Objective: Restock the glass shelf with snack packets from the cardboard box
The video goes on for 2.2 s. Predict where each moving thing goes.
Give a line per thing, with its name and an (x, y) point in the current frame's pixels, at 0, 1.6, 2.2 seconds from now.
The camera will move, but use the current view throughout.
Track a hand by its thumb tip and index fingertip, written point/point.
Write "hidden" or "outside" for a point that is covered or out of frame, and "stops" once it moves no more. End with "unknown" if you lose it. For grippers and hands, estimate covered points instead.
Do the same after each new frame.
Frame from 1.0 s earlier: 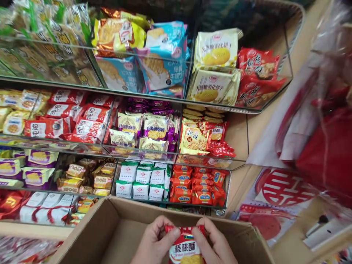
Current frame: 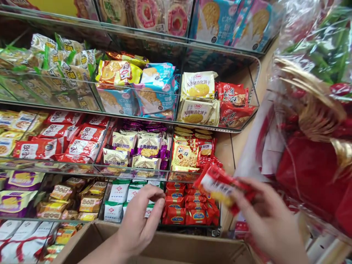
red walnut cookie packet: (221, 187) (211, 157) (211, 157)
left hand: (160, 201)/(165, 195) (153, 219)/(154, 211) (153, 220)/(154, 213)
right hand: (232, 194)/(234, 180) outside outside

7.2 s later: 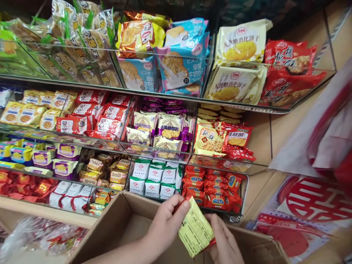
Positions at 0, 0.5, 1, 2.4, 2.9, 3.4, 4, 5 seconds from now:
yellow peach crisp packet: (195, 228) (197, 228) (210, 218) (212, 222) (208, 217) (234, 204) (228, 113) (211, 112)
left hand: (190, 199)/(186, 212) (188, 204)/(189, 216) (185, 192)/(196, 209) (210, 250)/(202, 215) (203, 217)/(192, 208) (186, 204)/(186, 193) (172, 194)/(176, 193) (168, 194)/(174, 198)
right hand: (212, 216)/(200, 216) (214, 215)/(206, 216) (227, 231)/(220, 225) unknown

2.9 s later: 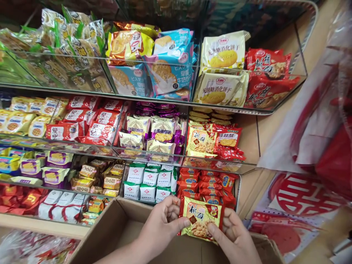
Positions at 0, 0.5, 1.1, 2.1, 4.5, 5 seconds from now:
yellow peach crisp packet: (201, 219) (225, 204) (216, 117) (201, 115) stops
left hand: (195, 219)/(185, 211) (179, 207)/(179, 196) (167, 198)/(171, 197) (162, 198)/(169, 202) (162, 200)/(168, 202) (162, 202)/(169, 204)
right hand: (210, 222)/(210, 213) (226, 217)/(244, 207) (225, 123)/(227, 114) (215, 114)/(214, 117) unknown

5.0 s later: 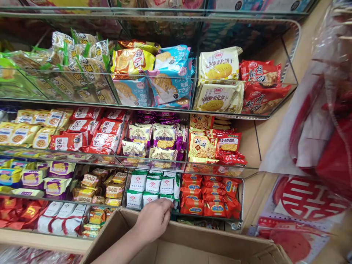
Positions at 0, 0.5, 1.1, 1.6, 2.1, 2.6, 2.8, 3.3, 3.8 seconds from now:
yellow peach crisp packet: hidden (184, 263) (197, 237) (193, 236) (201, 245) (198, 246) (199, 244) (194, 238) (196, 233)
left hand: (166, 210)/(174, 212) (175, 200)/(180, 208) (186, 210)/(185, 229) (192, 221)/(184, 198) (197, 226)/(195, 224) (186, 218)/(190, 231) (183, 217)/(184, 234) (180, 212)/(178, 229) (176, 210)/(183, 215)

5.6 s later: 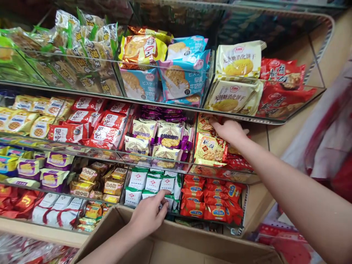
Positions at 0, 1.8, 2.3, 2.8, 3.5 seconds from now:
yellow peach crisp packet: hidden hidden (220, 241) (231, 243) (249, 194)
left hand: (166, 203)/(171, 196) outside (214, 219)/(203, 217) (214, 213)/(223, 211) (204, 235)/(209, 199)

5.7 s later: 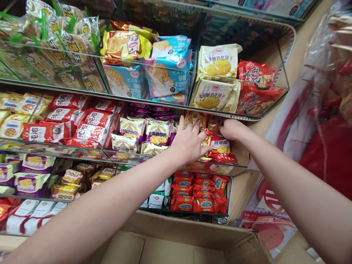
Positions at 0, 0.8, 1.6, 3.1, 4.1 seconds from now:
yellow peach crisp packet: hidden outside outside (220, 234) (237, 236)
left hand: (214, 147)/(205, 133) (212, 149)/(210, 129) outside (204, 209)/(204, 229) (219, 215)/(222, 232)
right hand: (221, 129)/(221, 129) (215, 147)/(222, 132) outside (235, 211)/(228, 223) (264, 231)/(261, 234)

